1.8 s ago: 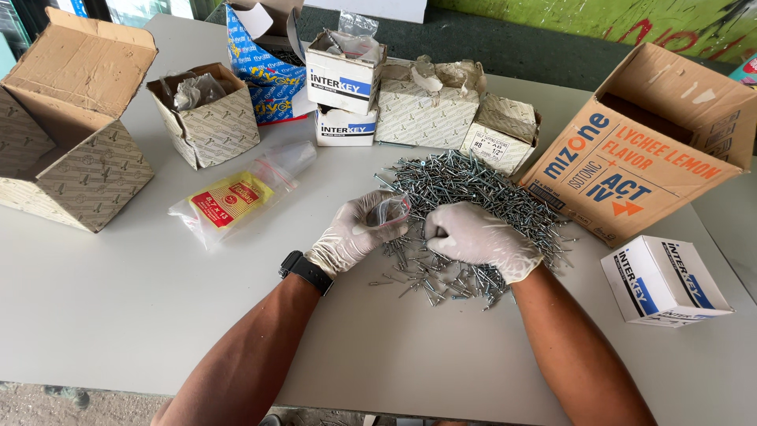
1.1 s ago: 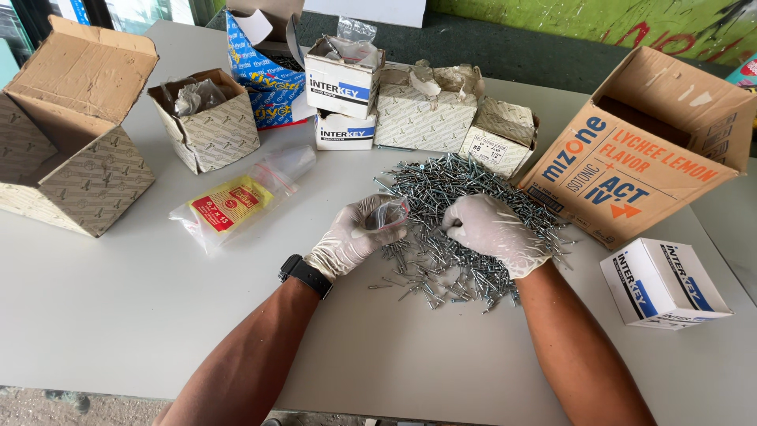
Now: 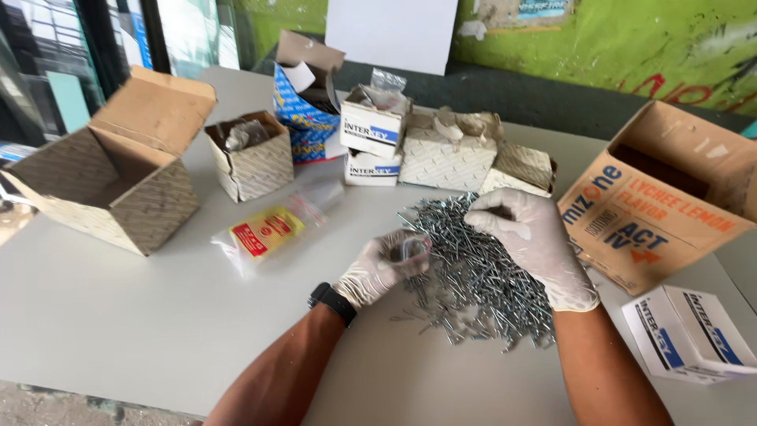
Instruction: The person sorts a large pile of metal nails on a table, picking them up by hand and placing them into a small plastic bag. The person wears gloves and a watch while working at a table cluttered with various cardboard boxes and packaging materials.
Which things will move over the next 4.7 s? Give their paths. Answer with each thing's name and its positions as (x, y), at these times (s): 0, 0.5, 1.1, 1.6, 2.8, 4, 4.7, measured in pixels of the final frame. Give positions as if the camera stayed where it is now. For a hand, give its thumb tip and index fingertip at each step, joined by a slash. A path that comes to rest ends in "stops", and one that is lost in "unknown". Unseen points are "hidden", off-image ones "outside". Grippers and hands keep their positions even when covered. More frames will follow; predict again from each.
small clear plastic bag of nails: (410, 251) (411, 263) (410, 247) (420, 254) (416, 254) (428, 260) (437, 259)
left hand: (437, 263)/(433, 245) (405, 251)/(411, 246) (436, 260)/(430, 241) (444, 275)/(434, 245) (440, 269)/(436, 253) (452, 277)/(447, 251) (461, 273)/(449, 250)
right hand: (472, 215)/(473, 203) (396, 79)/(392, 75) (472, 231)/(468, 228) (534, 282)/(528, 276) (532, 282)/(532, 277) (519, 293)/(517, 288) (550, 290)/(532, 283)

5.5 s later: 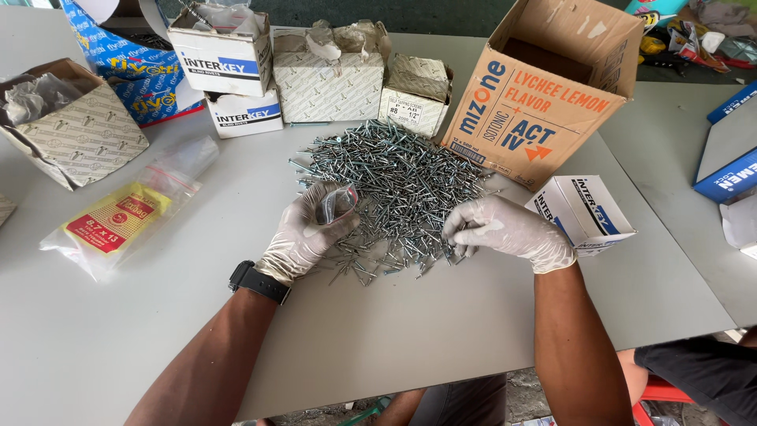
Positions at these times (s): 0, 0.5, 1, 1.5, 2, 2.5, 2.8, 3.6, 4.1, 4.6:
small bunch of metal nails: (457, 237) (459, 238) (444, 220) (436, 229) (437, 226) (431, 227) (443, 240) (432, 222) (354, 187) hidden
right hand: (453, 241)/(446, 239) (447, 261)/(445, 250) (441, 226)/(438, 224) (421, 245)/(419, 238) (424, 241)/(422, 236) (430, 225)/(424, 230) (432, 258)/(429, 252) (429, 232)/(422, 224) (361, 191)/(342, 179) (345, 190)/(323, 175)

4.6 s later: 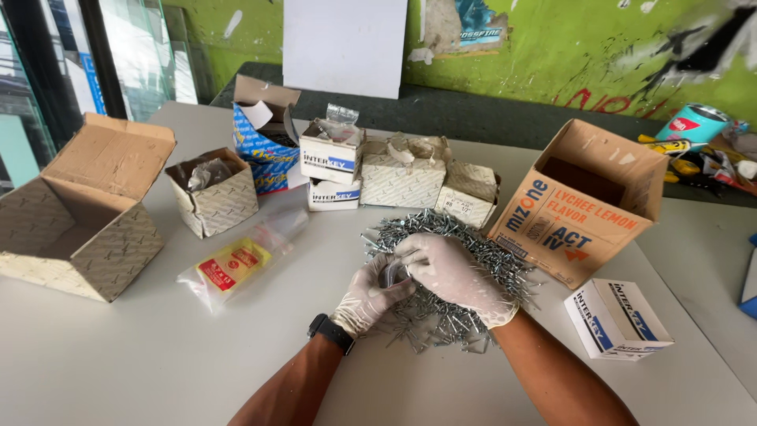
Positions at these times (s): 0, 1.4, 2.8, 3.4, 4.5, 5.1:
right hand: (411, 267)/(396, 253) (416, 289)/(415, 286) (456, 299)/(455, 289) (462, 284)/(456, 280) (448, 301)/(448, 300) (444, 304)/(439, 303)

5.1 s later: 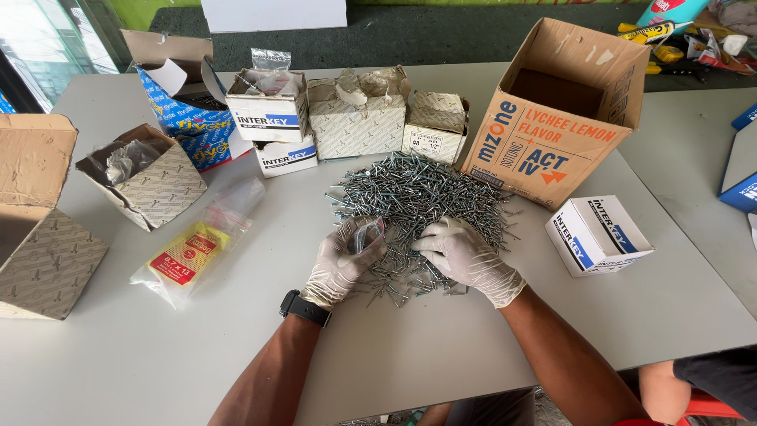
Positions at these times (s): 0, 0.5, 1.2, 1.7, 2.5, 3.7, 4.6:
right hand: (422, 252)/(417, 252) (416, 235)/(409, 230) (417, 216)/(409, 205) (424, 241)/(425, 236) (422, 242)/(426, 239) (433, 234)/(437, 231) (404, 233)/(398, 234)

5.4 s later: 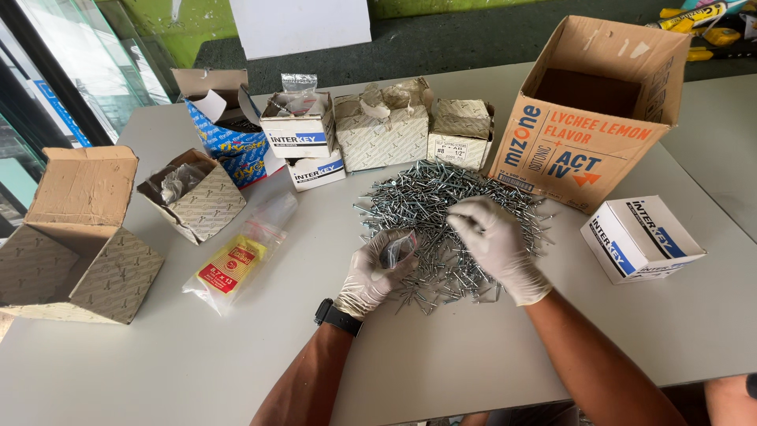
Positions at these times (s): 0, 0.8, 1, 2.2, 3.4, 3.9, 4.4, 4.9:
small clear plastic bag of nails: (397, 250) (374, 253) (364, 254) (398, 254) stops
left hand: (419, 262)/(411, 237) (373, 225)/(373, 215) (347, 210)/(355, 212) (418, 263)/(413, 237) (421, 266)/(418, 248) (420, 267)/(413, 237) (423, 271)/(416, 243) (419, 268)/(412, 238)
right hand: (450, 217)/(448, 211) (473, 217)/(467, 211) (451, 232)/(449, 225) (463, 236)/(461, 233) (449, 249)/(451, 242) (446, 228)/(439, 221) (417, 255)/(413, 246) (455, 243)/(450, 243)

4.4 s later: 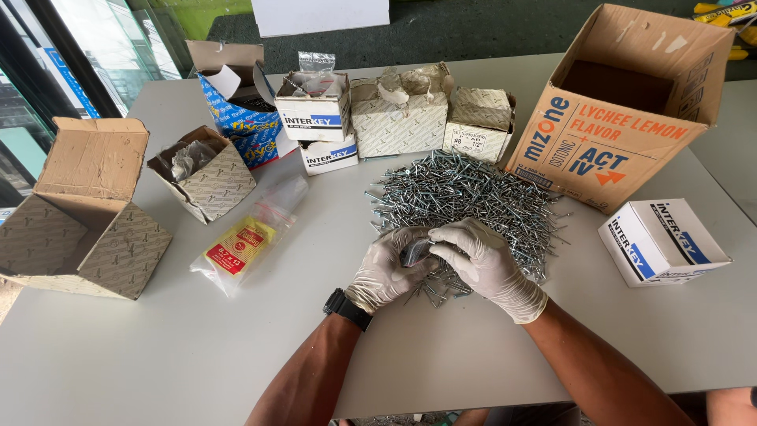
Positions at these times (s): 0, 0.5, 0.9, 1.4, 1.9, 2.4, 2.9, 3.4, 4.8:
right hand: (434, 247)/(430, 237) (472, 236)/(466, 236) (464, 249)/(463, 245) (455, 231)/(454, 226) (455, 227)/(455, 221) (447, 239)/(446, 234) (459, 229)/(461, 226) (448, 240)/(447, 236) (437, 246)/(431, 235)

